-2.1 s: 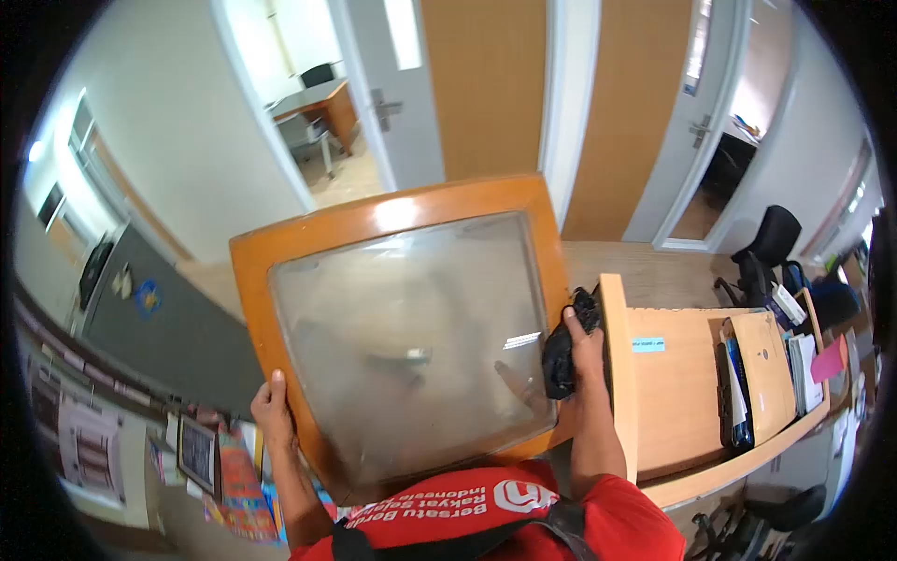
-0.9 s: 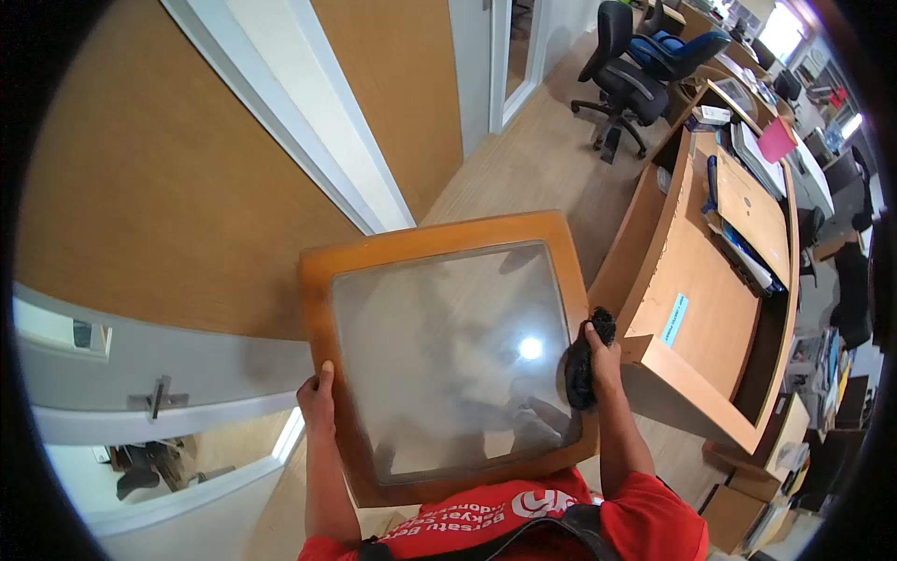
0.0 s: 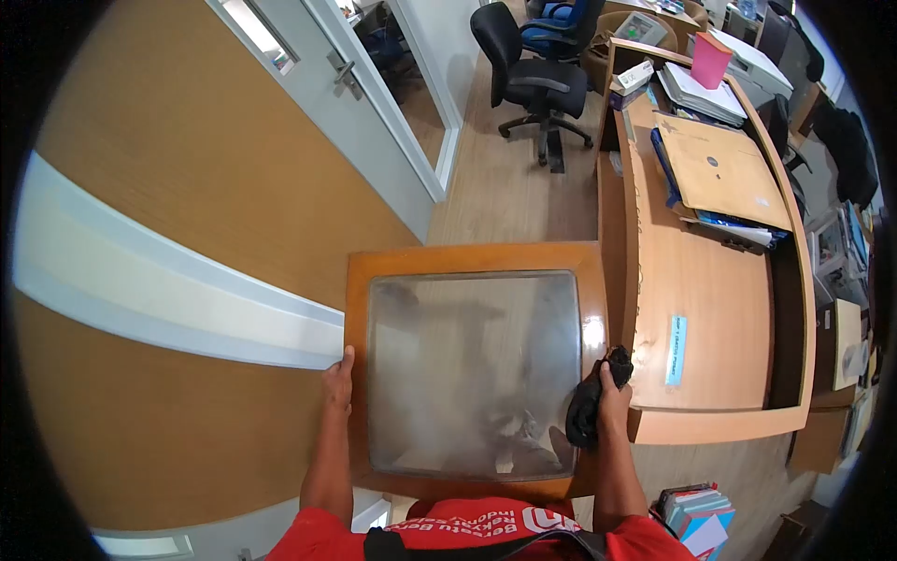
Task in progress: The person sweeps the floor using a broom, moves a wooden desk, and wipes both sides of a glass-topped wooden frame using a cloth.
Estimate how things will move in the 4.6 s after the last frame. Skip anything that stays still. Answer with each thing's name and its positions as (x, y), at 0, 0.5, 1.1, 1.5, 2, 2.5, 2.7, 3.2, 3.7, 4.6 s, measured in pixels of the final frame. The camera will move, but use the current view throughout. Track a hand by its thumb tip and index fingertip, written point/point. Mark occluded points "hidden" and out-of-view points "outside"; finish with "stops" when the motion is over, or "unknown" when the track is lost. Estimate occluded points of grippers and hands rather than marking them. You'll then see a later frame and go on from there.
glass-topped wooden table: (474, 372) (475, 258) (514, 255) (520, 258) (524, 255) (521, 251) (510, 248) (502, 242) (521, 236) (517, 251)
black cloth: (590, 403) (570, 300) (580, 289) (582, 288) (587, 293) (620, 228) (577, 202) (500, 188) (479, 191) (588, 320)
left hand: (346, 346)/(353, 362) (392, 234)/(391, 251) (447, 228)/(443, 246) (456, 237)/(454, 252) (467, 233)/(462, 245) (464, 246)/(453, 245) stops
right hand: (606, 364)/(603, 368) (584, 265)/(583, 274) (592, 262)/(592, 275) (591, 262)/(599, 279) (593, 268)/(602, 285) (617, 209)/(634, 226) (559, 199)/(570, 197) (483, 191)/(487, 188) (463, 198)/(459, 186) (579, 319)/(594, 320)

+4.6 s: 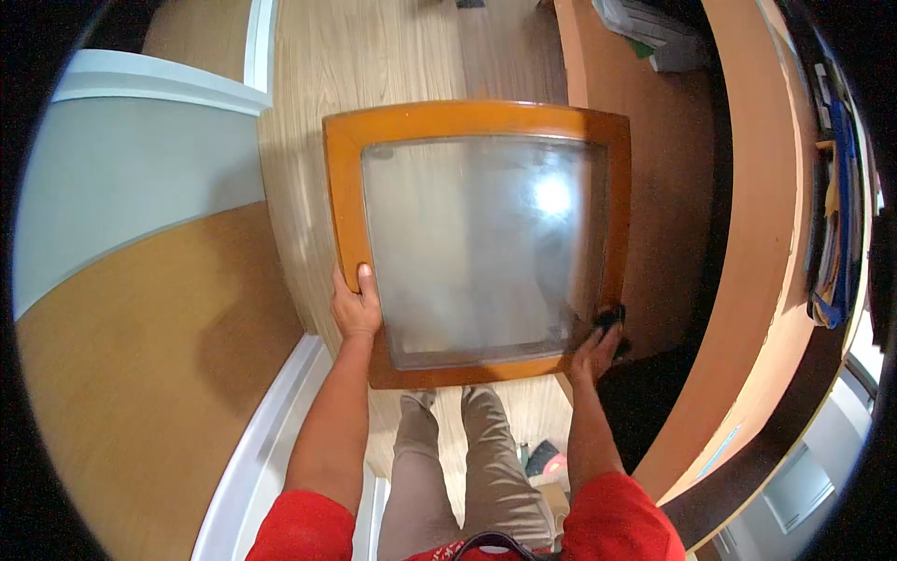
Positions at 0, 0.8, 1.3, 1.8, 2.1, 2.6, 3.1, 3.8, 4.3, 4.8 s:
glass-topped wooden table: (486, 247) (452, 271) (463, 258) (423, 261) (401, 268) (441, 256) (472, 255) (474, 235) (475, 240) (425, 284)
black cloth: (611, 328) (582, 328) (617, 273) (497, 169) (437, 110) (449, 247) (593, 321) (622, 215) (627, 209) (550, 339)
left hand: (366, 265)/(340, 257) (363, 271)/(336, 260) (363, 268)/(336, 259) (359, 269)/(335, 262) (353, 272)/(336, 264) (349, 268)/(350, 264) (346, 267)/(349, 269) (352, 259)/(344, 266) (354, 260)/(345, 265) (336, 276)/(329, 266)
right hand: (599, 329)/(617, 323) (551, 333)/(573, 318) (593, 262)/(601, 259) (457, 161)/(473, 134) (393, 127)/(391, 101) (423, 266)/(417, 233) (564, 325)/(586, 311) (617, 220)/(625, 217) (623, 212)/(627, 213) (538, 355)/(553, 341)

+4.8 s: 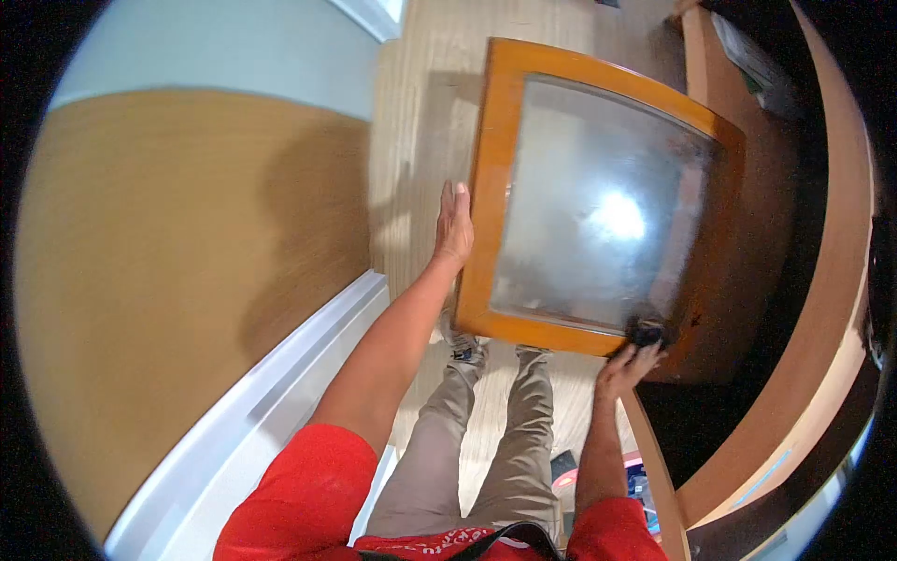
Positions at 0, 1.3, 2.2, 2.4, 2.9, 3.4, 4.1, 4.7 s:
glass-topped wooden table: (598, 208) (527, 199) (638, 182) (640, 185) (645, 224) (663, 282) stops
black cloth: (646, 334) (472, 124) (736, 137) (737, 171) (665, 360) (490, 494) outside outside
left hand: (457, 194)/(442, 189) (489, 283)/(438, 255) (514, 250)/(468, 227) (517, 251)/(473, 229) (510, 255)/(473, 234) (499, 507)/(499, 464) outside outside
right hand: (632, 347)/(647, 337) (466, 100)/(462, 88) (756, 123)/(752, 129) (763, 172)/(758, 176) (684, 365)/(676, 370) (523, 489)/(518, 463) outside outside

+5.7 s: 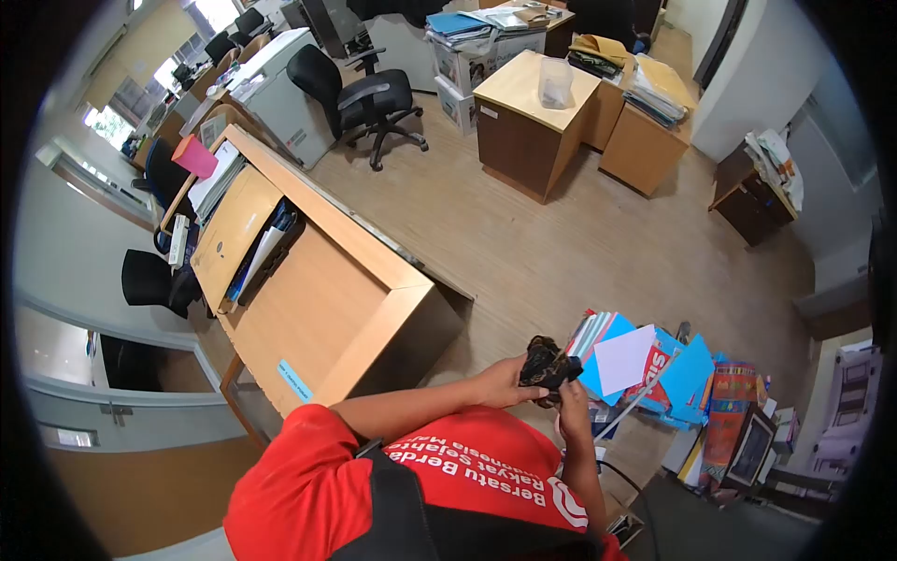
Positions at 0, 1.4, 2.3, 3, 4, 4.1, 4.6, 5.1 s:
black cloth: (547, 369) (507, 193) (576, 362) (650, 300) (657, 342) (657, 345) (699, 329) (671, 204)
red-headed broom: (634, 403) (634, 403) (634, 403) (634, 403) (620, 466) (617, 468) (696, 448) (540, 167)
left hand: (543, 393)/(548, 366) (491, 179)/(499, 184) (564, 388)/(564, 378) (648, 338)/(652, 334) (650, 363)/(655, 367) (645, 366)/(649, 370) (668, 348)/(655, 343) (611, 199)/(605, 193)
right hand: (560, 378)/(552, 370) (526, 135)/(517, 136) (482, 283)/(473, 287) (496, 287)/(487, 293) (526, 233)/(517, 231) (523, 228)/(517, 227) (543, 262)/(539, 263) (533, 281)/(555, 291)

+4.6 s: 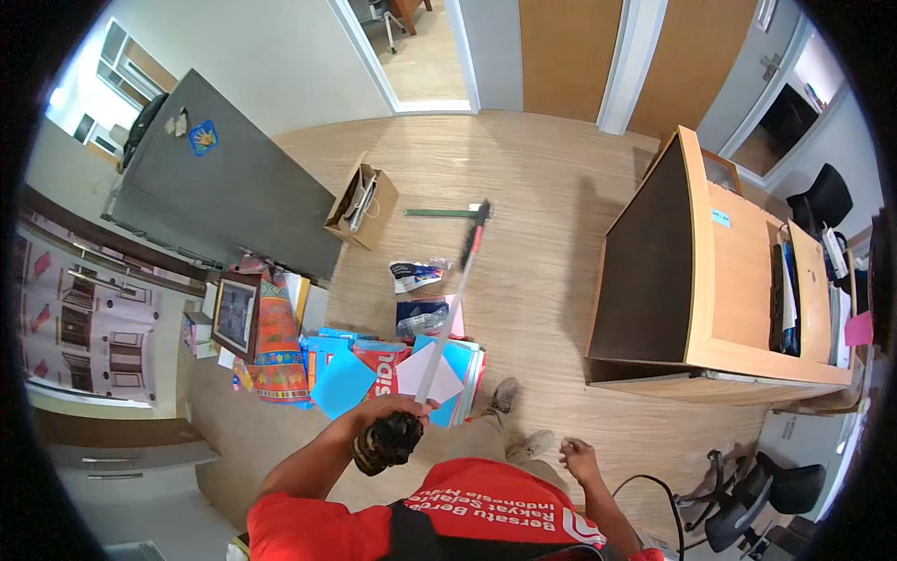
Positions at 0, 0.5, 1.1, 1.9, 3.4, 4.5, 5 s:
black cloth: (387, 439) (507, 558) (541, 527) (492, 506) (380, 467) (380, 473) (394, 464)
red-headed broom: (460, 292) (542, 412) (667, 489) (667, 489) (583, 475) (547, 396) (559, 491)
left hand: (424, 409)/(434, 410) (579, 529)/(567, 533) (590, 486)/(579, 492) (529, 465)/(522, 463) (393, 439)/(400, 447) (389, 444)/(398, 447) (398, 429)/(402, 446)
right hand: (563, 444)/(563, 442) (576, 421)/(548, 422) (682, 502)/(678, 501) (650, 515)/(650, 515) (544, 527)/(550, 525) (532, 475)/(544, 463) (527, 547)/(531, 545)

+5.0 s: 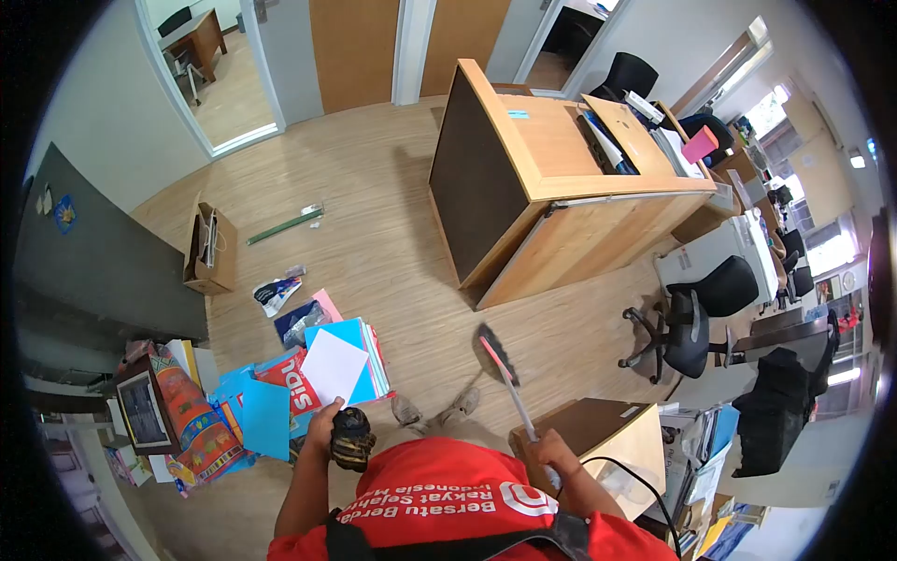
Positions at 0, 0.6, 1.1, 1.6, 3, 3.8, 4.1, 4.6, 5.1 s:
black cloth: (350, 438) (332, 445) (321, 469) (338, 457) (284, 317) hidden hidden (458, 304) (529, 278)
red-headed broom: (513, 393) (456, 341) (453, 355) (430, 283) (325, 269) (327, 298) (336, 279) stops
left hand: (332, 400)/(346, 415) (301, 404)/(324, 402) (288, 440)/(306, 436) (309, 422)/(320, 411) (305, 291)/(298, 294) (320, 321)/(310, 330) (346, 321)/(333, 324) (490, 298)/(474, 291) (556, 267)/(528, 266)
right hand: (527, 444)/(529, 442) (497, 391)/(493, 384) (462, 379)/(465, 391) (464, 319)/(465, 326) (360, 211)/(360, 228) (450, 245)/(453, 250) (488, 272)/(490, 271) (625, 348)/(619, 351) (729, 344)/(723, 345)

